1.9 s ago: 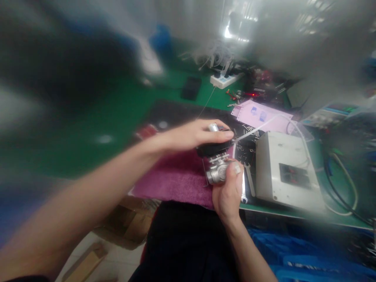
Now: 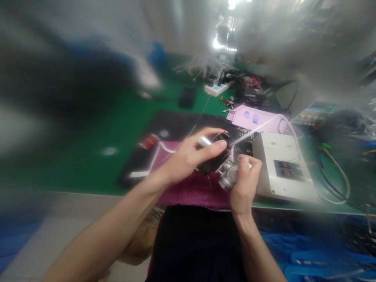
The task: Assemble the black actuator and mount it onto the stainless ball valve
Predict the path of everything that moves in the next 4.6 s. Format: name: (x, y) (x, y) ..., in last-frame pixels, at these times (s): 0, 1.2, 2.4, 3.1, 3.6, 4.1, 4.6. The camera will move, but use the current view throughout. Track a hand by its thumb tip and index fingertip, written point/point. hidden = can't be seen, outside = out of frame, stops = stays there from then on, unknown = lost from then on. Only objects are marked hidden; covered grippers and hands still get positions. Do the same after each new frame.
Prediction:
black actuator with stainless ball valve: (222, 162) (220, 173) (226, 163) (218, 161) (215, 166) stops
left hand: (226, 144)/(228, 136) (216, 171)/(233, 146) (226, 202)/(221, 135) (217, 187)/(214, 139) (211, 190)/(213, 148) stops
right hand: (244, 162)/(242, 159) (211, 195)/(238, 173) (231, 175)/(234, 170) (229, 181)/(231, 169) (227, 182)/(226, 172) (252, 152)/(248, 153) (250, 146)/(250, 150)

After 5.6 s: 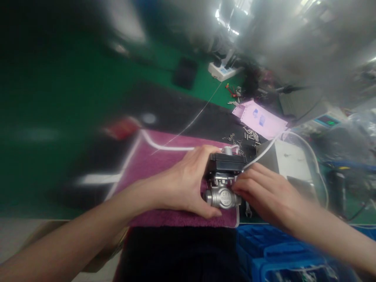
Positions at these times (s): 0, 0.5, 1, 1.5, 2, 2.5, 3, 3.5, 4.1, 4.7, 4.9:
right hand: (246, 196)/(237, 196) (244, 197)/(233, 193) (261, 193)/(248, 184) (239, 152)/(233, 150) (241, 148)/(238, 149) (257, 182)/(255, 181) (233, 188)/(235, 190) (232, 186)/(234, 191) (232, 185)/(234, 190) (239, 184)/(240, 184) (240, 182)/(240, 183)

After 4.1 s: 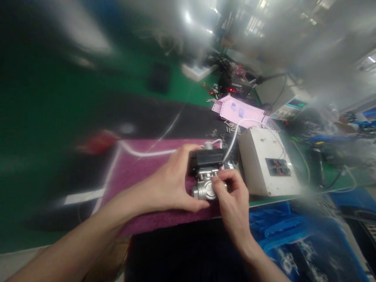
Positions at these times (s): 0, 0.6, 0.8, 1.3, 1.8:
right hand: (217, 177)/(220, 181) (223, 175)/(225, 175) (224, 173)/(225, 174) (222, 173)/(225, 174) (264, 193)/(280, 190)

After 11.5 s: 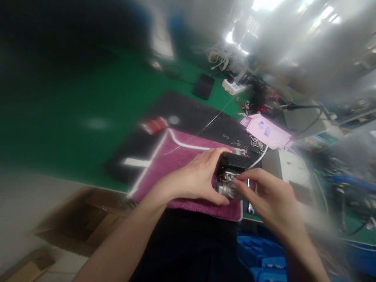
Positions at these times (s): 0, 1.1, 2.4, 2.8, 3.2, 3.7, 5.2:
small steel nut: (234, 179) (227, 177) stops
left hand: (227, 203)/(235, 155) (226, 179)/(226, 183) (227, 180)/(221, 181) (228, 178)/(222, 180) (227, 179)/(221, 181) (229, 180)/(223, 181) (226, 192)/(228, 177)
right hand: (242, 184)/(242, 184) (233, 185)/(229, 180) (242, 199)/(247, 189) (235, 201)/(244, 188) (236, 204)/(245, 190) (237, 194)/(235, 181) (231, 193)/(232, 181)

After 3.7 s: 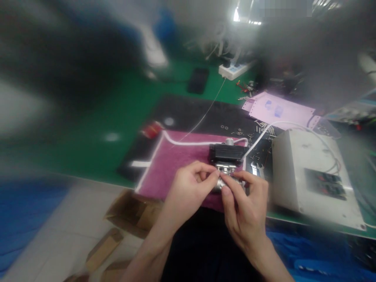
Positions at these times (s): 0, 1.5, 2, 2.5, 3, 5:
silver open-end wrench: (254, 170) (254, 170) (254, 170) (254, 170) (254, 170) (268, 172)
left hand: (220, 173)/(217, 174) (214, 186)/(219, 171) (216, 190)/(217, 169) (217, 191)/(219, 172) (219, 195)/(218, 171) (240, 188)/(216, 167)
right hand: (228, 188)/(225, 174) (224, 187)/(223, 174) (225, 187)/(224, 174) (225, 188)/(225, 174) (234, 191)/(240, 178) (292, 174)/(290, 167)

